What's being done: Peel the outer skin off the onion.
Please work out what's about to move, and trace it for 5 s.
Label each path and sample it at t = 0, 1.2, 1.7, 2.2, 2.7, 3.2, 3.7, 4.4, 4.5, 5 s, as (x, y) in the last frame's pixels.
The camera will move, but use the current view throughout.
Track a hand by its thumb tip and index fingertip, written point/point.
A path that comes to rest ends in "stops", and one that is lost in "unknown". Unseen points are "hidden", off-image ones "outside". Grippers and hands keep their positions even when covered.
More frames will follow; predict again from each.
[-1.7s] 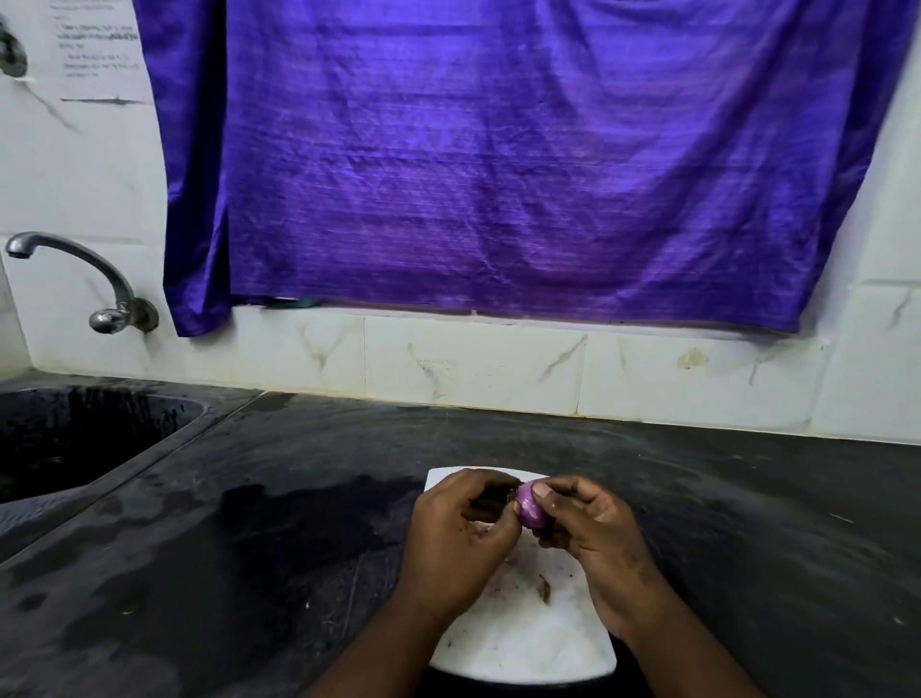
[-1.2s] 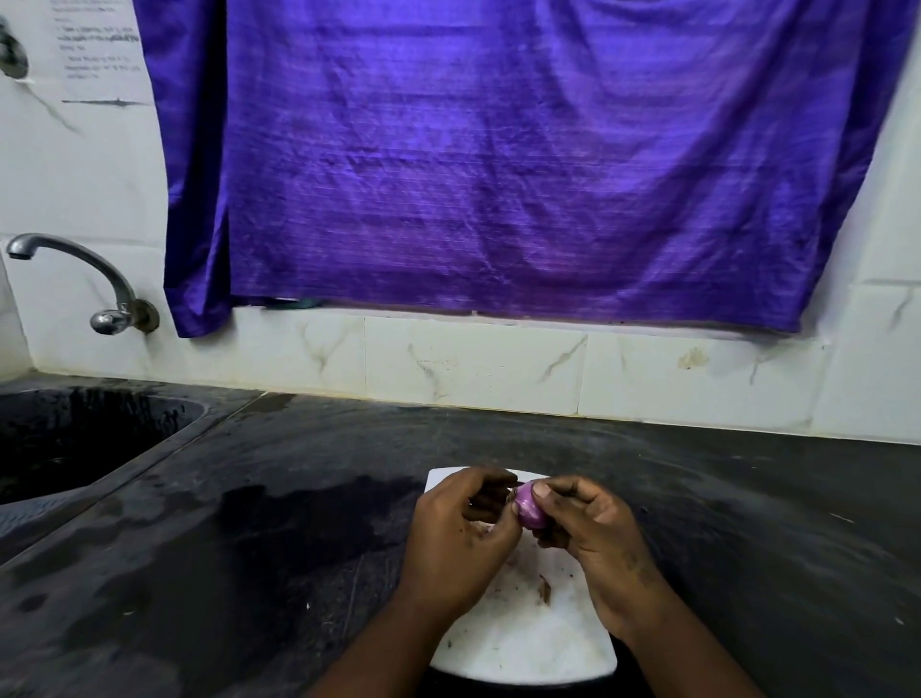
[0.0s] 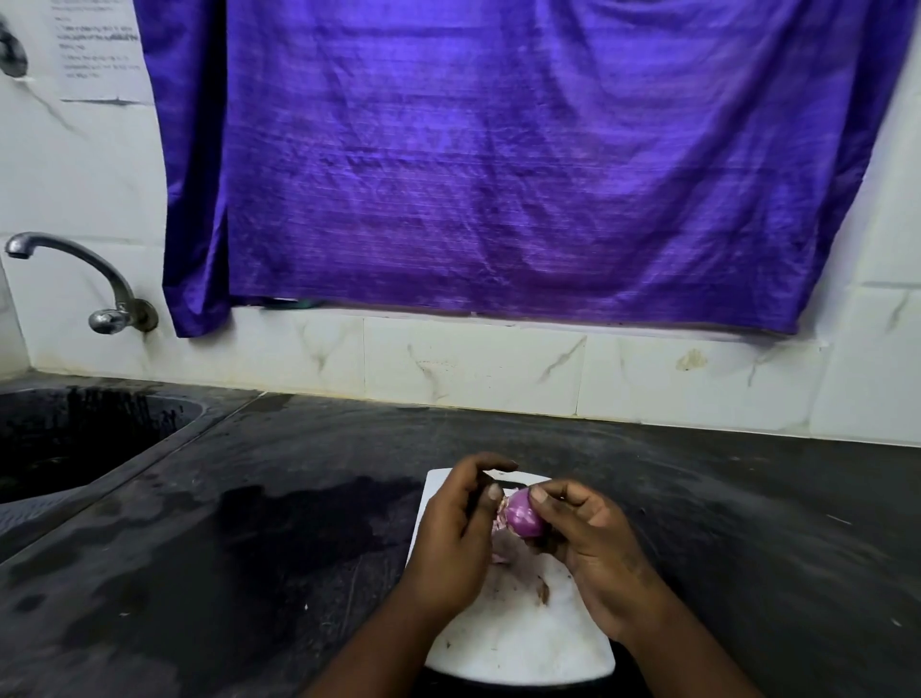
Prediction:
left hand: (491, 484)/(511, 465) (473, 472)/(495, 512) (500, 482)/(498, 518) (505, 477)/(512, 512) (509, 501)/(516, 510) (487, 497)/(486, 512) (469, 505)/(498, 497) (506, 502)/(519, 492) (504, 503)/(512, 496) (505, 485)/(519, 477)
right hand: (536, 500)/(523, 497) (535, 502)/(531, 481) (531, 499)/(517, 483) (536, 487)/(512, 496) (526, 493)/(520, 485) (526, 491)/(504, 500) (545, 478)/(507, 506) (538, 481)/(512, 516) (533, 484)/(513, 516) (535, 493)/(511, 494)

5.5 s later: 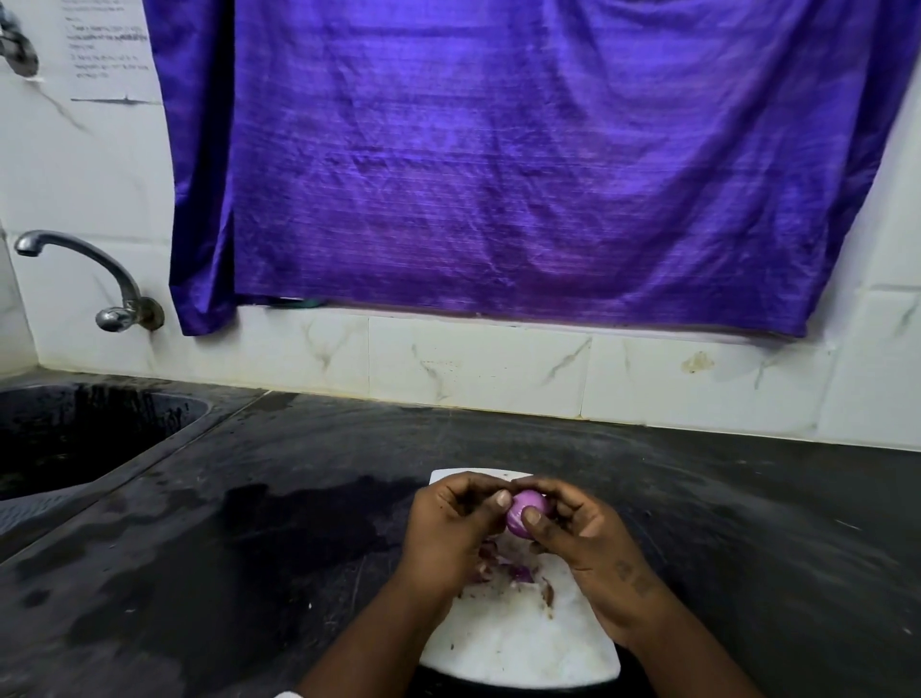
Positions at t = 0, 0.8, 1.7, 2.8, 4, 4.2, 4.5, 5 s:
small purple onion: (527, 512) (540, 496) (529, 514) (532, 517) (535, 512) (534, 514) (534, 517) (530, 503)
left hand: (506, 498)/(513, 490) (508, 496)/(508, 497) (502, 481)/(516, 476) (508, 520)/(511, 458) (512, 509)/(488, 424) (511, 509)/(483, 420) (511, 508)/(483, 420) (516, 483)/(504, 445)
right hand: (524, 516)/(517, 487) (532, 514)/(538, 484) (511, 539)/(525, 474) (525, 523)/(515, 499) (535, 502)/(524, 486) (533, 502)/(524, 488) (539, 496)/(513, 503) (542, 490)/(509, 486)

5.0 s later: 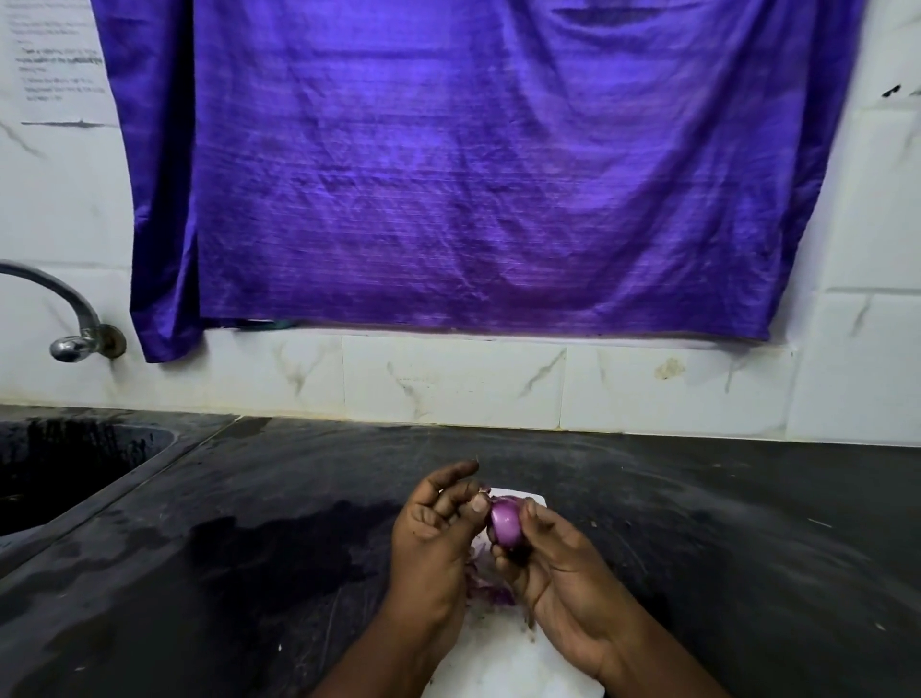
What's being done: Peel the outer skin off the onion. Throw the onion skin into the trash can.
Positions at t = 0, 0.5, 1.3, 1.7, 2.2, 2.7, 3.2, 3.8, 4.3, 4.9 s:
small purple onion: (507, 522) (516, 510) (514, 515) (506, 528) (513, 534) (515, 523) (518, 524) (556, 515) (538, 517) (533, 525)
left hand: (491, 504)/(479, 464) (485, 510)/(480, 479) (474, 520)/(484, 465) (476, 522)/(490, 484) (488, 535)/(502, 480) (482, 518)/(496, 471) (488, 534)/(491, 540) (544, 558)/(536, 609) (471, 524)/(489, 501) (489, 517)/(500, 518)
right hand: (518, 509)/(486, 506) (505, 518)/(512, 496) (521, 506)/(514, 494) (509, 513)/(496, 502) (501, 543)/(496, 507) (507, 531)/(499, 500) (508, 535)/(500, 506) (549, 514)/(542, 496) (530, 532)/(526, 492) (522, 533)/(516, 500)

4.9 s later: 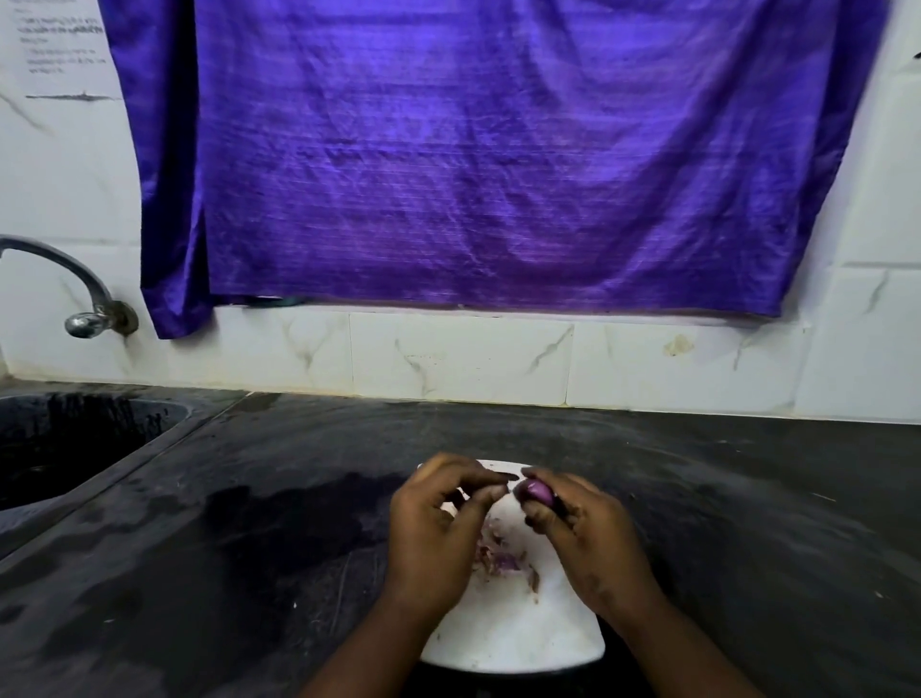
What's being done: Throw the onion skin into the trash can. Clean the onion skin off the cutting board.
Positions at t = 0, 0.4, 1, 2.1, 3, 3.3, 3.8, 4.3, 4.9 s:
small purple onion: (538, 494) (539, 489) (504, 477) (572, 486) (489, 535) (218, 625) outside outside outside
onion skin scraps: (497, 557) (490, 548) (484, 553) hidden hidden (173, 682) outside outside hidden
left hand: (495, 485)/(505, 485) (463, 463)/(469, 462) (455, 449)/(489, 469) (512, 520)/(494, 504) (426, 518)/(456, 554) (115, 636)/(172, 650) outside outside outside
right hand: (527, 501)/(521, 470) (539, 471)/(529, 477) (506, 457)/(492, 471) (580, 475)/(574, 464) (494, 525)/(434, 520) (234, 615)/(148, 628) outside outside outside

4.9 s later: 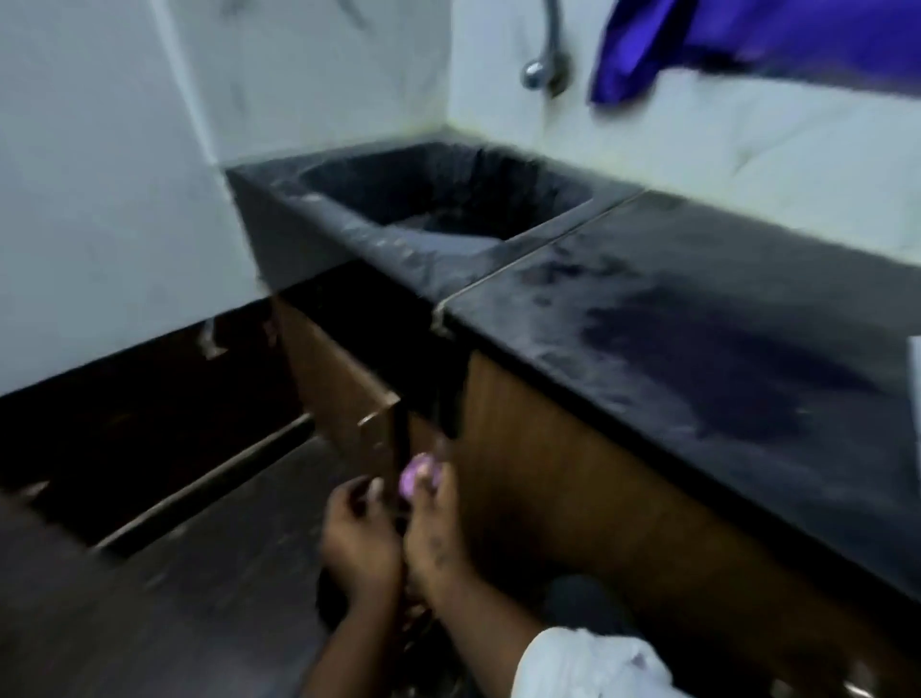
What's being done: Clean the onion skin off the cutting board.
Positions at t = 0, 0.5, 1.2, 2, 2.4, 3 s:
small purple onion: (419, 478) outside outside outside outside outside
left hand: (375, 496)/(378, 484) outside outside outside outside outside
right hand: (419, 456)/(424, 461) outside outside outside outside outside

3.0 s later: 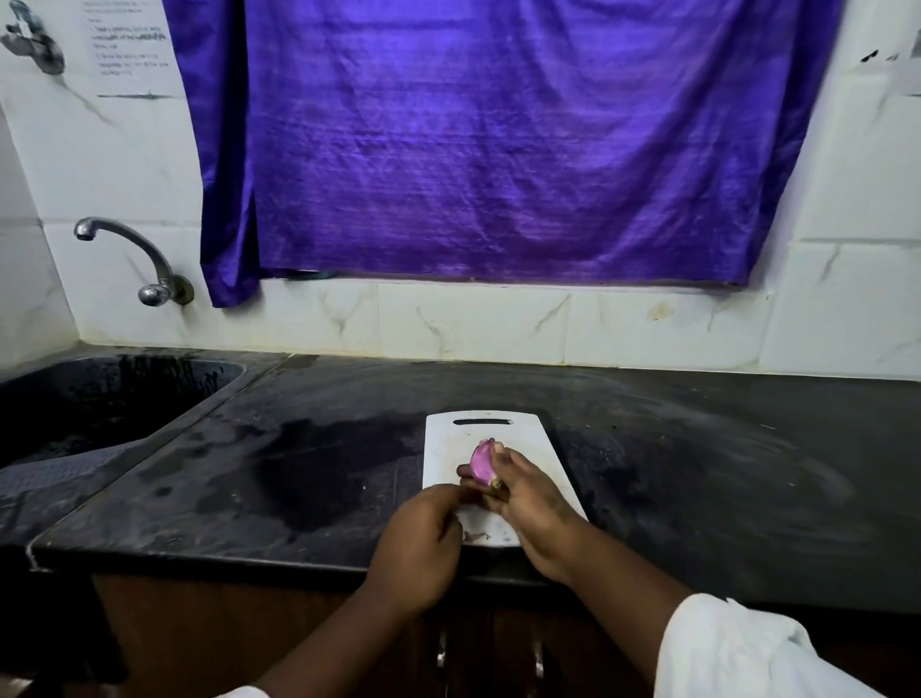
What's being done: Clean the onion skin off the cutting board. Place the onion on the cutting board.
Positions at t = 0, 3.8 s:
left hand: (447, 520)/(483, 491) (512, 371)/(516, 373)
right hand: (493, 451)/(472, 463) (497, 470)/(504, 450)

